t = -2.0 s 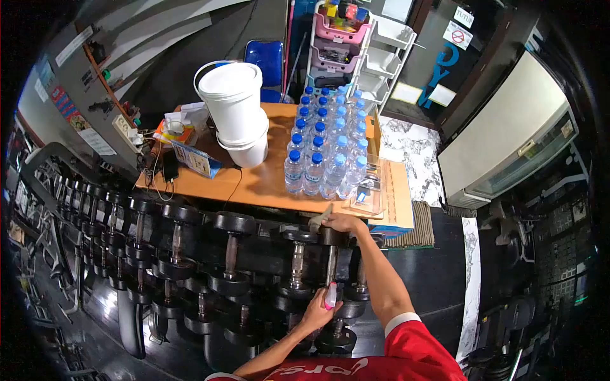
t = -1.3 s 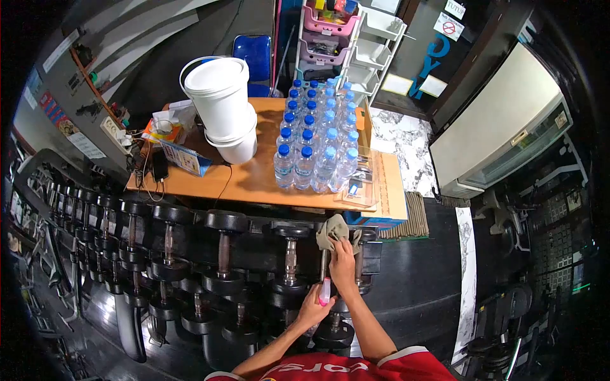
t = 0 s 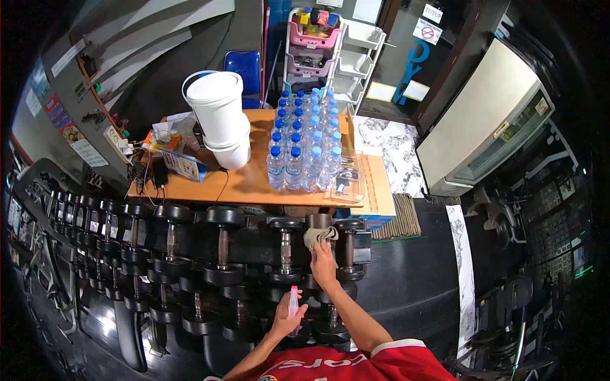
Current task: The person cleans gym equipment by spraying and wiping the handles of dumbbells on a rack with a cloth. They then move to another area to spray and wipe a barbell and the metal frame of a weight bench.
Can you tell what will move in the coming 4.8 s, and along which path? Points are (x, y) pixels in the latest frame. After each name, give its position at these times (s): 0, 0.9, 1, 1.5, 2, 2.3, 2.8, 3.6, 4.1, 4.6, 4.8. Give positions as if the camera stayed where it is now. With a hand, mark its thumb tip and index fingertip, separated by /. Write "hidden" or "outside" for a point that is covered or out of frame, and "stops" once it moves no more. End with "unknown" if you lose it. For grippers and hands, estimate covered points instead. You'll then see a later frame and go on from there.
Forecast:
clear spray bottle with pink nozzle: (294, 307) (291, 314) (289, 315) (277, 311) (278, 314) (280, 316) (284, 320) (326, 301) (344, 271) stops
grey-beige cleaning cloth: (319, 237) (308, 262) (317, 265) (321, 282) (323, 276) (326, 291) (315, 277) (367, 297) (392, 270) (389, 253) (380, 228)
left hand: (306, 306)/(301, 295) (304, 310)/(298, 300) (302, 311)/(296, 300) (287, 307)/(281, 298) (288, 308)/(282, 298) (289, 310)/(283, 300) (294, 314)/(289, 308) (336, 291)/(333, 284) (361, 256)/(352, 256) (359, 247)/(352, 249) (359, 253)/(351, 255)
right hand: (315, 252)/(316, 241) (314, 272)/(316, 268) (321, 256)/(324, 256) (321, 302)/(314, 294) (319, 289)/(316, 275) (326, 310)/(323, 294) (314, 294)/(307, 284) (375, 294)/(373, 289) (409, 263)/(397, 258) (404, 246)/(394, 240) (382, 232)/(384, 225)

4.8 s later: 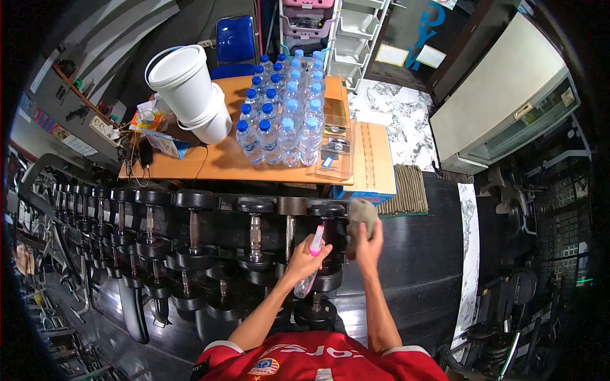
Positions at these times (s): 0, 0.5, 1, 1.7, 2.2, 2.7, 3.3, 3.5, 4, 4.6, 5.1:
clear spray bottle with pink nozzle: (311, 261) (324, 269) (324, 270) (321, 275) (322, 274) (323, 275) (322, 276) (323, 275) (319, 276) (288, 303) (281, 305)
grey-beige cleaning cloth: (360, 219) (320, 194) (325, 194) (332, 225) (363, 215) (325, 225) (328, 196) (316, 195) (336, 211) (328, 252) (321, 235)
left hand: (331, 247)/(323, 248) (336, 273)/(326, 269) (335, 273)/(328, 267) (333, 274)/(327, 268) (332, 275)/(326, 267) (331, 278)/(325, 266) (332, 279)/(327, 265) (332, 278)/(328, 266) (330, 279)/(324, 270) (302, 299)/(297, 289) (296, 302)/(289, 290)
right hand: (361, 225)/(366, 215) (323, 191)/(328, 188) (332, 209)/(327, 201) (336, 237)/(328, 224) (373, 214)/(374, 211) (328, 234)/(328, 229) (323, 207)/(327, 200) (316, 195)/(321, 194) (335, 235)/(329, 225) (338, 247)/(337, 238) (323, 243)/(334, 226)

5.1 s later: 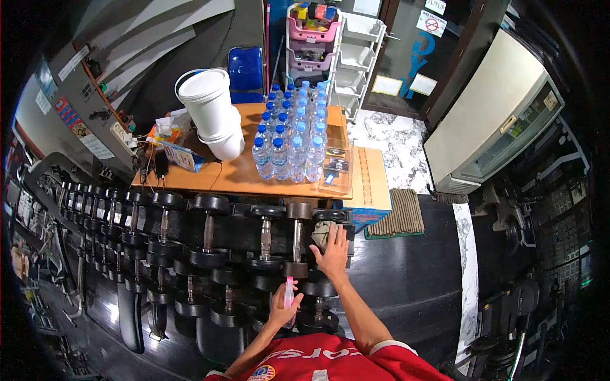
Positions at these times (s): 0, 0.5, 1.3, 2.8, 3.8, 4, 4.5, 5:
clear spray bottle with pink nozzle: (289, 299) (305, 301) (316, 298) (293, 307) (285, 316) stops
grey-beige cleaning cloth: (325, 235) (337, 257) (310, 258) (326, 261) (335, 267) (339, 275) (322, 277) (322, 279)
left hand: (302, 296)/(297, 285) (319, 301)/(315, 291) (323, 285)/(322, 277) (293, 291)/(293, 283) (287, 302)/(286, 297) (286, 304)/(286, 300) (285, 306)/(284, 301) (295, 308)/(294, 304)
right hand: (327, 243)/(336, 227) (343, 259)/(337, 250) (313, 261)/(316, 254) (325, 283)/(314, 277) (335, 284)/(335, 267) (340, 283)/(344, 272) (339, 275)/(331, 270) (333, 271)/(322, 267)

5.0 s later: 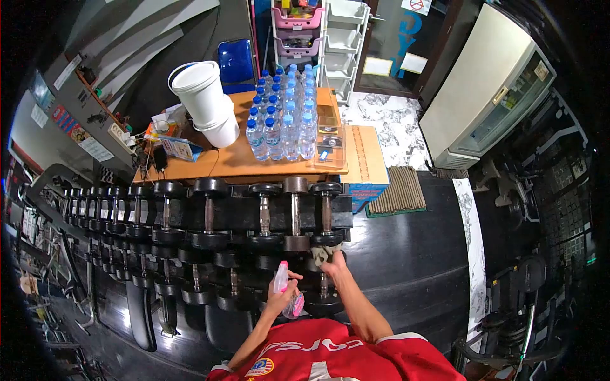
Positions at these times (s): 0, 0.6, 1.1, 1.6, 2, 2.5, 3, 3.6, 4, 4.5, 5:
clear spray bottle with pink nozzle: (287, 290) (291, 286) (303, 296) (312, 322) (296, 349) (308, 331) (322, 294) (313, 302) (314, 305) (307, 311) (306, 313)
grey-beige cleaning cloth: (324, 253) (343, 268) (363, 280) (377, 288) (365, 322) (355, 348) (378, 298) (327, 258) (330, 260) (351, 259) (318, 260)
left hand: (296, 280)/(295, 276) (305, 285)/(302, 276) (315, 297)/(308, 282) (321, 320)/(317, 308) (305, 346)/(301, 337) (322, 325)/(316, 318) (332, 287)/(328, 285) (320, 296)/(316, 293) (321, 300)/(318, 297) (313, 307)/(310, 304) (313, 308)/(311, 306)
right hand: (334, 245)/(323, 241) (355, 265)/(342, 260) (375, 279)/(364, 273) (387, 286)/(376, 280) (378, 321)/(366, 315) (368, 345)/(356, 339) (385, 297)/(382, 290) (303, 273)/(300, 268) (335, 271)/(327, 262) (350, 262)/(350, 255) (300, 272)/(298, 269)

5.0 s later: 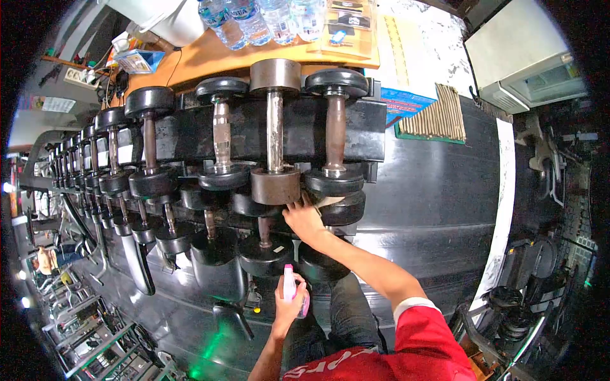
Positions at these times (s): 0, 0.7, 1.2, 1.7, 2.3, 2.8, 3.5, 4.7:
clear spray bottle with pink nozzle: (293, 290) (294, 297) (293, 301) (297, 303) (292, 309) (268, 323) (247, 323) (304, 288)
grey-beige cleaning cloth: (322, 201) (369, 206) (344, 197) (314, 187) (360, 232) (353, 224) (293, 213) (358, 246)
left hand: (304, 283)/(300, 279) (306, 291)/(301, 287) (306, 296)/(301, 293) (309, 301)/(304, 296) (304, 309)/(299, 303) (280, 324)/(277, 318) (260, 326)/(255, 320) (314, 293)/(309, 284)
right hand: (292, 219)/(290, 212) (345, 180)/(344, 177) (347, 185)/(344, 181) (312, 189)/(307, 185) (369, 227)/(364, 221) (363, 219)/(356, 212) (318, 206)/(313, 198) (352, 254)/(362, 240)

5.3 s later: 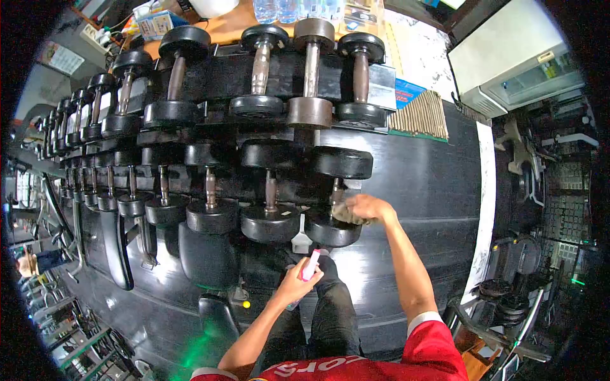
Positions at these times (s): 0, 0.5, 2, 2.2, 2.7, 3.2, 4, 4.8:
clear spray bottle with pink nozzle: (306, 274) (295, 280) (291, 290) (286, 292) (281, 293) (271, 296) (271, 297) (280, 293)
grey-beige cleaning cloth: (347, 211) (330, 201) (346, 243) (339, 236) (346, 235) (363, 224) stops
left hand: (321, 273)/(316, 269) (311, 273)/(306, 266) (304, 285)/(301, 279) (300, 288)/(296, 281) (295, 290)/(292, 283) (285, 295)/(281, 287) (285, 297)/(282, 288) (294, 293)/(291, 285)
right hand: (351, 212)/(345, 208) (312, 214)/(310, 212) (360, 244)/(352, 242) (357, 231)/(354, 224) (350, 239)/(356, 223) (364, 219)/(359, 218) (360, 236)/(364, 228) (363, 231)/(364, 221)

